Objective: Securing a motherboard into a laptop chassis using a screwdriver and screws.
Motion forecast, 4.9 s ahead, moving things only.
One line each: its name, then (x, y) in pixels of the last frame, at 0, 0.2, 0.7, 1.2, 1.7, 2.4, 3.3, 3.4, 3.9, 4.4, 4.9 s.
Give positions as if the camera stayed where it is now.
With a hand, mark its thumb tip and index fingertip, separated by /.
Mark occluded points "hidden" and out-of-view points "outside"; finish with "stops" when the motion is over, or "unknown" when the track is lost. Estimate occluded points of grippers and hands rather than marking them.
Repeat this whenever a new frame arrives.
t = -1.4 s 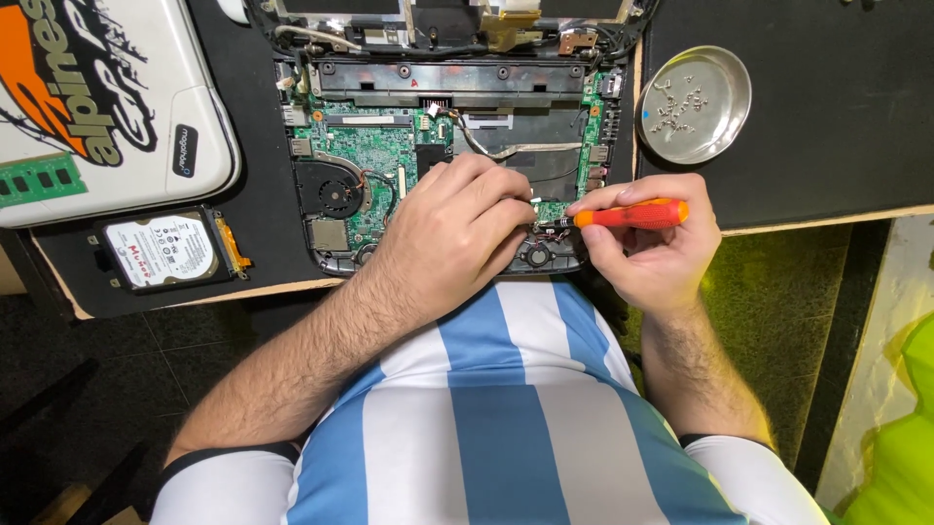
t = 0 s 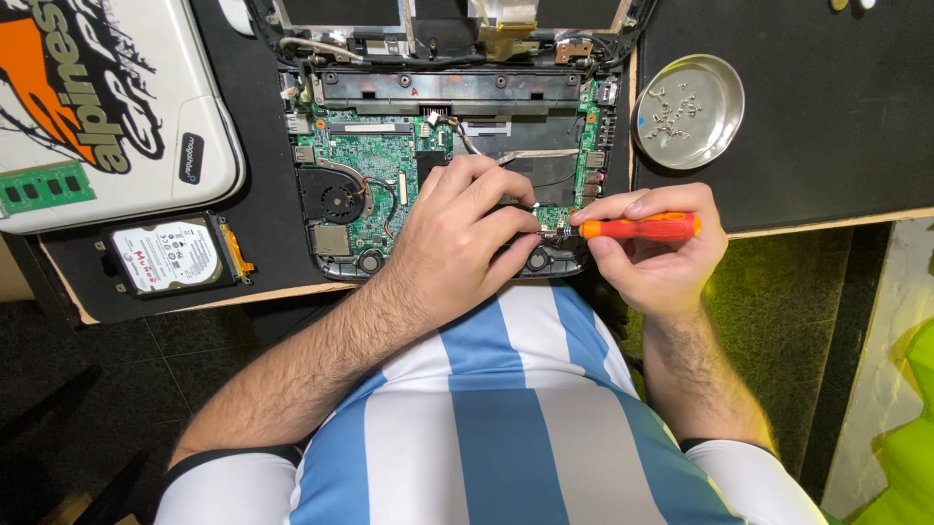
red and orange screwdriver: (633, 229) (633, 228) (644, 226) (640, 260) (617, 264) (605, 265) (599, 276) (604, 276) (608, 277) (604, 280) (601, 286)
left hand: (534, 228)/(531, 228) (536, 229)/(530, 228) (531, 235)/(525, 217) (528, 253)/(510, 251) (528, 263)/(516, 240) (530, 260)/(520, 240) (529, 268)/(510, 239) (527, 267)/(508, 240) (535, 257)/(520, 234) (533, 242)/(521, 240) (522, 236)/(525, 231)
right hand: (588, 235)/(637, 212) (586, 235)/(635, 213) (598, 232)/(641, 211) (602, 257)/(606, 238) (573, 254)/(587, 240) (556, 255)/(575, 241) (548, 260)/(569, 254) (553, 260)/(576, 255) (571, 262)/(585, 257) (565, 264)/(581, 260) (563, 272)/(583, 266)

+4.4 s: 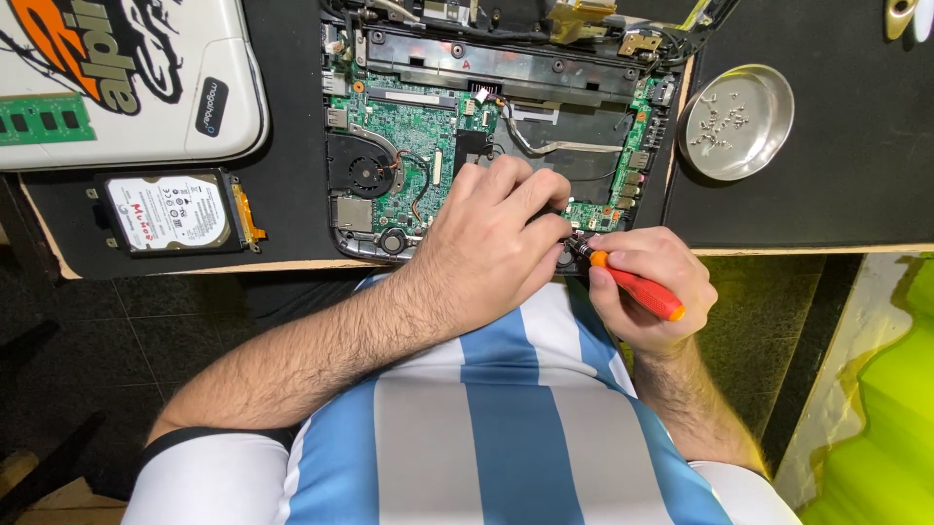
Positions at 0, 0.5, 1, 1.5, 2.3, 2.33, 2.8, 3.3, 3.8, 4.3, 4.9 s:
red and orange screwdriver: (632, 283) (629, 289) (625, 286) (628, 282) (626, 289) (626, 289) (629, 289) (631, 285) (638, 274) (641, 268) (645, 265)
left hand: (562, 237)/(552, 234) (551, 229)/(556, 225) (538, 226)/(561, 223) (540, 225)/(562, 223) (539, 228)/(551, 228) (540, 229)/(551, 228) (545, 236)/(556, 225) (547, 232)/(554, 226) stops
right hand: (593, 263)/(610, 261) (591, 270)/(613, 266) (587, 268)/(610, 264) (589, 262)/(611, 261) (589, 268)/(610, 266) (589, 268)/(610, 267) (592, 271)/(612, 269) (591, 264)/(615, 262) (597, 252)/(619, 251) (598, 246)/(614, 248) (602, 245)/(616, 249)

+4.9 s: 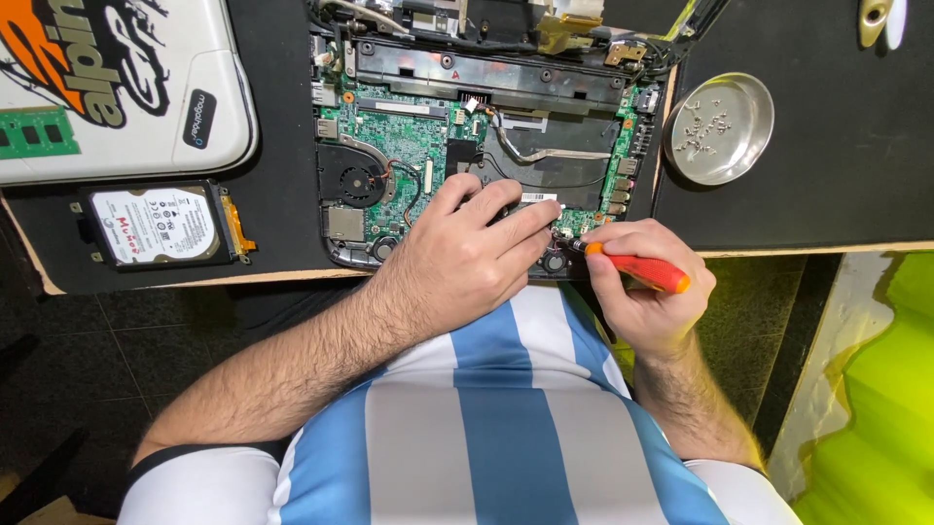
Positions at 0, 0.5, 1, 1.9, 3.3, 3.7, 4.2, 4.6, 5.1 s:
red and orange screwdriver: (633, 267) (632, 268) (645, 267) (642, 264) (625, 249) (623, 247) (615, 257) (598, 257) (581, 252)
right hand: (592, 248)/(605, 252) (592, 247)/(605, 251) (603, 249)/(621, 247) (601, 248)/(619, 244) (589, 251)/(634, 224) (590, 245)/(636, 226) (588, 256)/(603, 245) (583, 257)/(587, 244) (577, 255)/(595, 250)

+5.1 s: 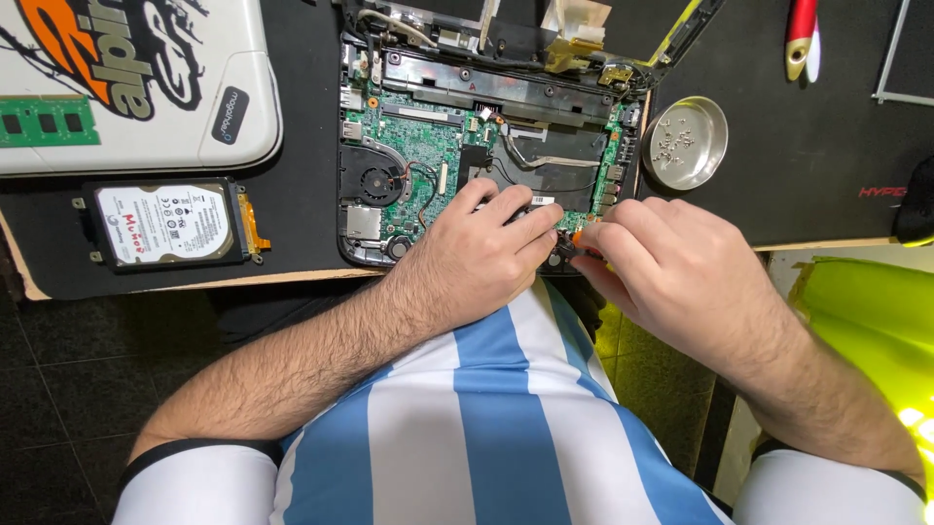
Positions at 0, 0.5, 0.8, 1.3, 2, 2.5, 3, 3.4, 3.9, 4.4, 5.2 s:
red and orange screwdriver: (587, 244) (586, 239) (584, 235) (579, 243) (617, 264) (622, 269) (618, 266) (617, 261) (598, 253) (578, 241) (571, 243)
left hand: (539, 232)/(539, 240) (537, 230)/(538, 240) (542, 232)/(539, 240) (535, 232)/(533, 243) (538, 229)/(553, 228) (540, 195)/(540, 220) (547, 195)/(546, 214) (540, 197)/(545, 211) (544, 234)/(548, 234) (539, 233)/(547, 232) (543, 233)/(535, 240)
right hand: (582, 247)/(600, 240) (583, 234)/(625, 247) (573, 236)/(628, 254) (573, 247)/(625, 274) (581, 253)/(588, 242) (587, 260)/(594, 251) (572, 255)/(588, 240) (573, 253)/(588, 239) (577, 258)/(607, 252) (582, 244)/(610, 251) (599, 237)/(598, 259)

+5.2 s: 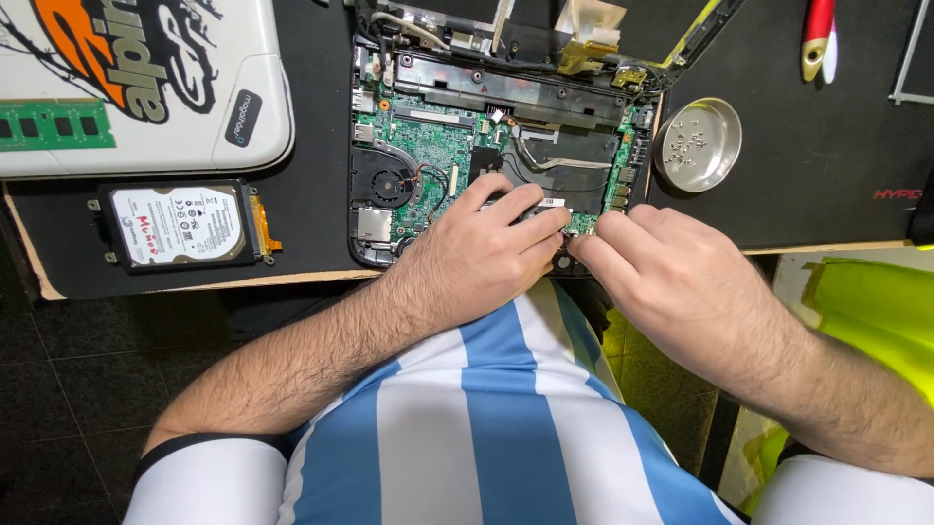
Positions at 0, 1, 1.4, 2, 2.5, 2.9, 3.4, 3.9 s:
right hand: (609, 239)/(607, 262) (580, 244)/(633, 267) (584, 244)/(629, 261) (581, 247)/(633, 264) (590, 252)/(621, 261) (594, 242)/(627, 257) (628, 236)/(626, 262) (597, 241)/(620, 259)

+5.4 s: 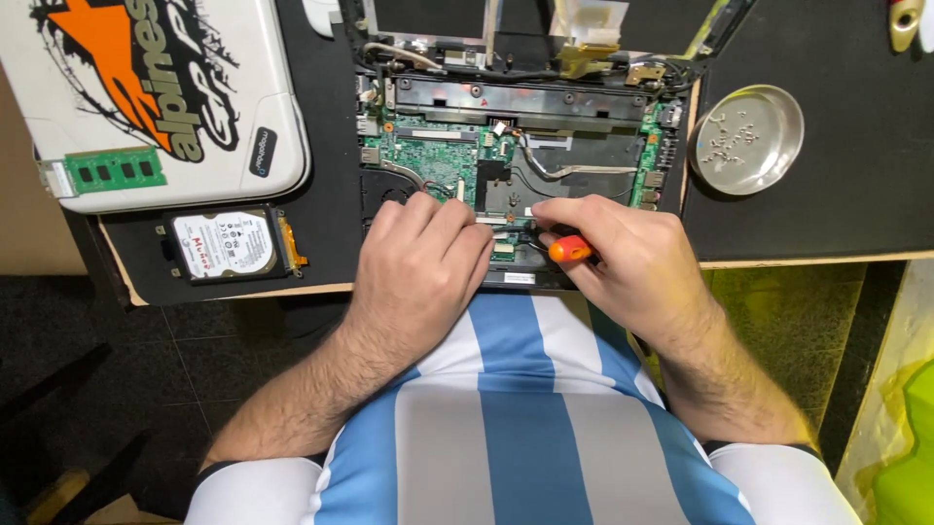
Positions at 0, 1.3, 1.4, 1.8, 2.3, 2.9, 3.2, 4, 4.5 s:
red and orange screwdriver: (565, 249) (551, 280) (550, 284) (546, 283) (547, 278) (538, 277) (535, 284) (582, 292) (544, 282)
left hand: (490, 223)/(473, 243) (496, 235)/(493, 240) (494, 231)/(491, 239) (498, 240)/(487, 241) (500, 240)/(488, 244) (497, 231)/(483, 250) (488, 225)/(474, 259) (508, 247)/(512, 242) (512, 251)/(512, 245)
right hand: (549, 233)/(539, 215) (550, 238)/(532, 249) (540, 245)/(533, 255) (537, 246)/(530, 253) (546, 244)/(525, 244) (527, 251)/(517, 244) (524, 246)/(515, 246) (556, 275)/(564, 267) (538, 266)/(543, 267)

